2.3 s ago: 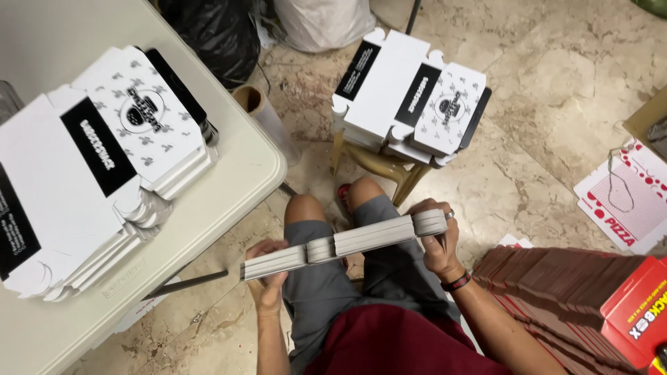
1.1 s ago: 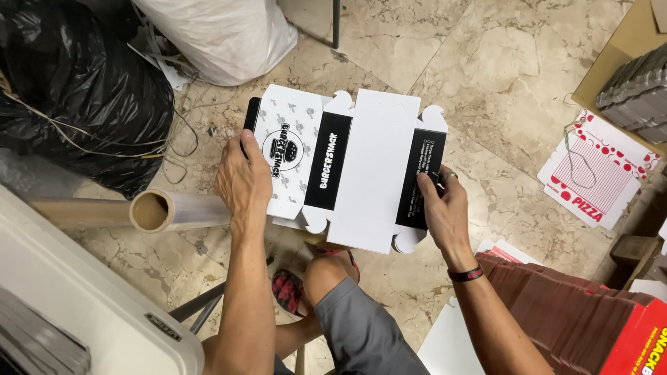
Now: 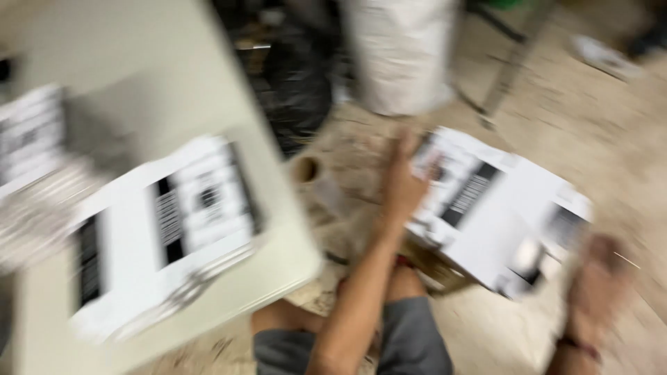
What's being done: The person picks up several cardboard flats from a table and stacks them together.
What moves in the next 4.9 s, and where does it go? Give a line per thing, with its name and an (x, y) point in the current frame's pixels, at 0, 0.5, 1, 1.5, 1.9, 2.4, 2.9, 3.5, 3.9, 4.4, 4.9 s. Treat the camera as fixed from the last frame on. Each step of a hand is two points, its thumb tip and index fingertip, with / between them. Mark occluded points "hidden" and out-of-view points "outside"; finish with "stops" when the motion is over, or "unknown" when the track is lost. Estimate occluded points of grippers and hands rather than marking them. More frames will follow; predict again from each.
bundle of white burger box flats: (498, 208) (470, 224) stops
bundle of white burger box flats: (158, 229) (158, 229) (95, 262) (129, 232) (79, 260) (95, 268) (97, 265) (146, 326) outside outside outside
left hand: (434, 159)/(408, 136) (72, 324)/(65, 316) (139, 282)/(113, 272) (161, 283)/(143, 267) (125, 296)/(102, 283) (126, 298)/(99, 287) (126, 288)/(103, 277) outside/(241, 361) outside/(153, 364) outside/(152, 368) (29, 339)/outside
right hand: (590, 240)/(593, 233) (244, 210)/(286, 195) (242, 180)/(278, 167) (247, 173)/(280, 162) (240, 183)/(274, 181) (238, 169)/(269, 153) (212, 139)/(252, 144) (263, 340)/(274, 317) (231, 363)/(259, 374) (126, 252)/(155, 223) (199, 203)/(182, 159)

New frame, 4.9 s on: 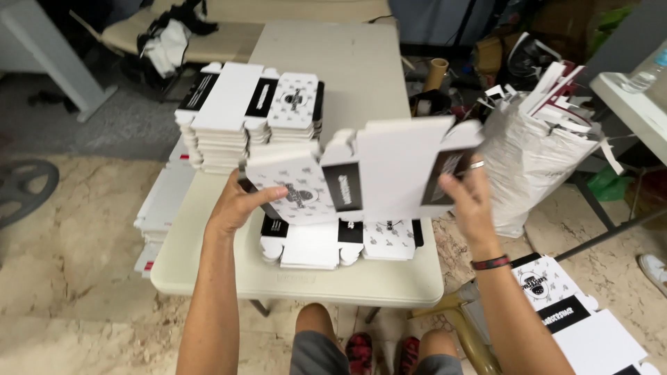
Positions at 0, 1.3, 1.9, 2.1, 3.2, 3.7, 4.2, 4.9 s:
bundle of white burger box flats: (360, 179) (373, 175) outside outside (411, 367) (449, 373) (446, 364) (446, 358)
left hand: (282, 200)/(275, 169) (314, 204)/(302, 200) (430, 322)/(438, 296) (390, 325)/(410, 313) (387, 299)/(387, 329) (398, 298)/(396, 336) stops
right hand: (440, 177)/(447, 145) (429, 199)/(440, 193) (598, 321)/(586, 302) (591, 326)/(551, 318) (414, 342)/(428, 327) outside (502, 372)/(489, 357) outside/(493, 353)

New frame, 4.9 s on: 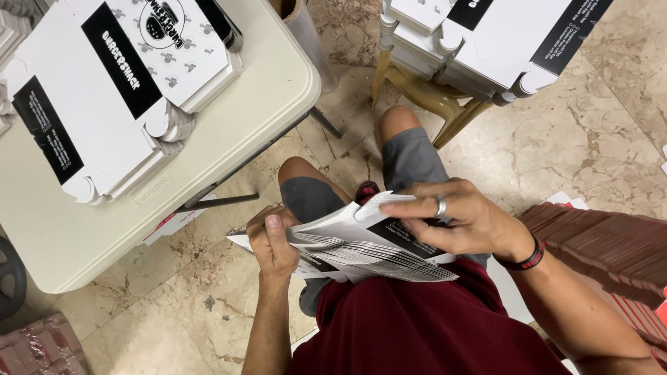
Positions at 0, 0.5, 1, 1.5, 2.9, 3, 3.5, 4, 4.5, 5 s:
bundle of white burger box flats: (346, 242) (345, 240) (342, 237) (336, 241) (336, 234) stops
left hand: (269, 216)/(298, 242) (269, 217)/(298, 242) (275, 214)/(293, 234) (276, 216)/(296, 234) (278, 211)/(294, 234) stops
right hand: (406, 224)/(385, 212) (404, 257)/(381, 223) (405, 255)/(376, 207) (392, 222)/(378, 216) (390, 254)/(368, 210) (390, 254)/(368, 210) (389, 249)/(370, 212) (387, 261)/(361, 204) (383, 248)/(364, 206) (385, 234)/(360, 219)

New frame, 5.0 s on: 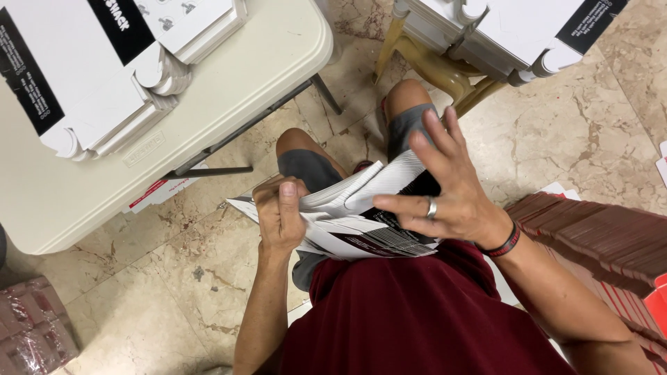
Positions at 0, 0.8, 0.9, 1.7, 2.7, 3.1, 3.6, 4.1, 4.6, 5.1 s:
bundle of white burger box flats: (346, 211) (347, 208) (348, 208) (344, 212) (347, 220) (344, 189) (337, 191) (346, 200) (357, 171) (354, 146)
few white burger box flats: hidden hidden hidden hidden hidden (292, 251) outside outside stops
left hand: (287, 185)/(301, 207) (291, 184)/(304, 206) (290, 184)/(304, 206) (293, 184)/(305, 211) (348, 228)/(348, 177) (245, 243)/(261, 246) (47, 79)/(76, 101) (220, 188)/(208, 171) (278, 170)/(279, 155) (272, 171)/(258, 143)
right hand: (398, 216)/(373, 199) (385, 226)/(372, 188) (385, 226)/(372, 188) (377, 229)/(366, 193) (369, 204)/(376, 177) (377, 179)/(390, 140) (366, 163)/(396, 131) (370, 172)/(380, 132) (457, 43)/(415, 81) (439, 146)/(442, 125)

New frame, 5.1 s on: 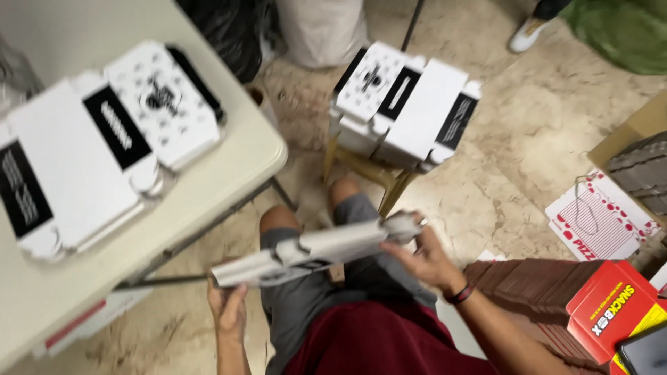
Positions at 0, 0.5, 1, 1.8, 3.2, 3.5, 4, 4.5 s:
bundle of white burger box flats: (318, 252) (382, 203) (423, 85) (414, 116) (384, 101) stops
thick bundle of white burger box flats: (104, 156) (104, 156) (104, 156) (104, 156) (104, 156) (104, 156) (42, 150) (49, 129)
left hand: (242, 285)/(228, 260) (300, 219)/(279, 199) (357, 44)/(352, 46) (347, 143)/(329, 109) (346, 181)/(322, 138) (165, 288)/(173, 266) outside outside
right hand: (384, 244)/(383, 228) (460, 207)/(455, 196) (481, 105)/(487, 106) (485, 97)/(484, 87) (520, 122)/(507, 116) (382, 172)/(370, 170) (125, 88)/(145, 77) (138, 68)/(141, 53)

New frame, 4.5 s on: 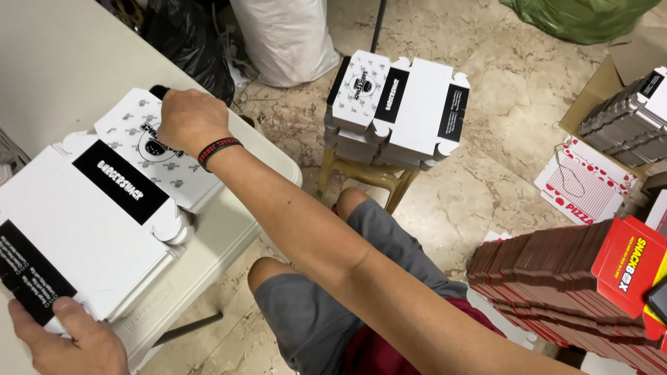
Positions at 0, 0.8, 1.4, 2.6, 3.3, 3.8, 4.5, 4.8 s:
thick bundle of white burger box flats: (104, 203) (91, 209) (104, 215) (264, 283) (232, 248) (212, 252) (203, 258) (202, 253)
left hand: (57, 303)/(11, 303) (54, 311)/(4, 314) (54, 324)/outside outside (170, 363)/(127, 346) outside outside (108, 369)/outside
right hand: (178, 127)/(174, 112) (163, 132)/(195, 107) (158, 136)/(170, 112) (325, 189)/(324, 159) (300, 188)/(284, 120) (289, 194)/(271, 131) (278, 184)/(261, 135) (279, 184)/(265, 133)

